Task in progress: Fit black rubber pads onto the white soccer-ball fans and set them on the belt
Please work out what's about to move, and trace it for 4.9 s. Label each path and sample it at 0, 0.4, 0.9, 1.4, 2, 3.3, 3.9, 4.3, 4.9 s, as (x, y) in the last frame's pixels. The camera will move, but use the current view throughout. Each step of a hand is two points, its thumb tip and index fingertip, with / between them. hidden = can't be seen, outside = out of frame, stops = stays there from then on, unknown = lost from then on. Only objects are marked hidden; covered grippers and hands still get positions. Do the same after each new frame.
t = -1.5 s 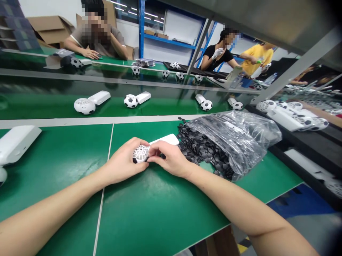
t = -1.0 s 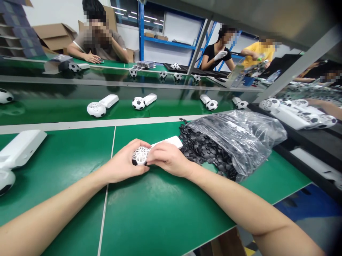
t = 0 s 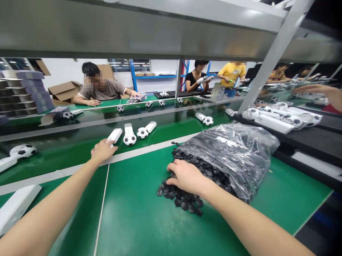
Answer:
white soccer-ball fan: (112, 139) (116, 160) (135, 195) (127, 198) (124, 202) (128, 199) (127, 199) stops
left hand: (118, 145)/(116, 140) (122, 173)/(121, 161) (149, 205)/(140, 184) (141, 197)/(136, 169) (146, 200)/(144, 175) (129, 200)/(144, 177) (149, 200)/(144, 177) (148, 198)/(144, 178) (147, 210)/(143, 180)
right hand: (168, 181)/(167, 171) (172, 177)/(170, 179) (161, 173)/(160, 174) (154, 188)/(149, 190) (144, 199)/(146, 194) (154, 187)/(148, 188) (149, 195)/(146, 196) (147, 197)/(151, 195) (158, 190)/(158, 188)

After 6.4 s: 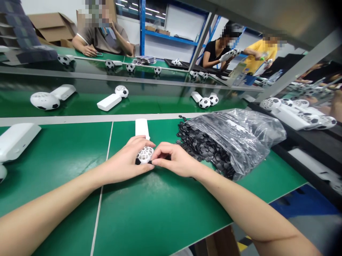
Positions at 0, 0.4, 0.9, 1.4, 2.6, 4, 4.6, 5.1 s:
white soccer-ball fan: (143, 146) (141, 146) (141, 145) (140, 138) (146, 148) (99, 94) (107, 98) (107, 98)
white soccer-ball fan: (52, 97) (52, 97) (52, 97) (52, 97) (52, 97) (52, 97) (135, 105) (150, 155)
left hand: (151, 165)/(155, 150) (152, 162)/(155, 151) (148, 163)/(155, 154) (149, 164)/(153, 150) (140, 163)/(152, 147) (106, 101)/(95, 95) (138, 122)/(137, 111) (148, 164)/(147, 144)
right hand: (153, 162)/(154, 163) (151, 159)/(155, 157) (149, 161)/(155, 158) (162, 149)/(160, 146) (161, 152)/(157, 150) (162, 157)/(159, 154) (162, 152)/(159, 152) (166, 141)/(165, 140)

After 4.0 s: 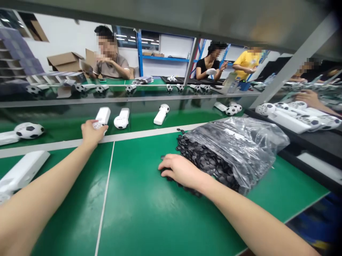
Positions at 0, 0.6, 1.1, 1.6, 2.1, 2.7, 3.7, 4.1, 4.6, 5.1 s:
white soccer-ball fan: (101, 119) (106, 125) stops
white soccer-ball fan: (122, 119) (131, 129) (147, 173) (143, 170) (145, 169) (139, 169) (140, 167) stops
left hand: (107, 123)/(99, 119) (137, 141)/(136, 130) (148, 184)/(146, 162) (154, 183)/(151, 159) (152, 181)/(151, 159) (130, 173)/(149, 158) (149, 187)/(150, 156) (151, 180)/(149, 157) (150, 185)/(150, 160) (149, 187)/(152, 162)
right hand: (162, 174)/(160, 171) (162, 169)/(158, 168) (163, 157)/(162, 157) (148, 181)/(152, 180) (148, 180)/(148, 160) (163, 158)/(160, 158) (151, 177)/(149, 181) (147, 177)/(154, 175) (167, 165)/(169, 162) (166, 162)/(162, 160)

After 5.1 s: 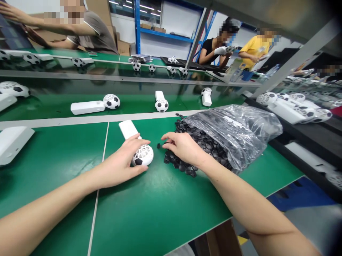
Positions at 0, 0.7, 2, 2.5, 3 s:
left hand: (147, 167)/(150, 144) (150, 165)/(152, 146) (133, 167)/(147, 149) (135, 167)/(149, 149) (139, 166)/(148, 151)
right hand: (165, 145)/(161, 143) (149, 156)/(145, 160) (153, 154)/(150, 153) (153, 154)/(149, 154) (151, 159)/(152, 161)

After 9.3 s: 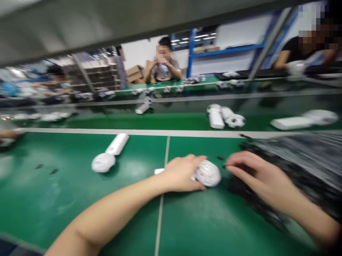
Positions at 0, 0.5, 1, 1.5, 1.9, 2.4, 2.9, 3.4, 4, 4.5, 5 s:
white soccer-ball fan: (202, 174) (200, 171) (203, 171) (192, 163) (194, 165) (194, 166) stops
left hand: (207, 191)/(208, 158) (210, 188)/(208, 159) (211, 185)/(210, 162) (185, 165)/(202, 155) (187, 167)/(206, 158) (191, 173)/(206, 158) (212, 184)/(206, 158) (212, 181)/(207, 159) (211, 184)/(205, 159) (209, 180)/(205, 159) (206, 187)/(210, 163)

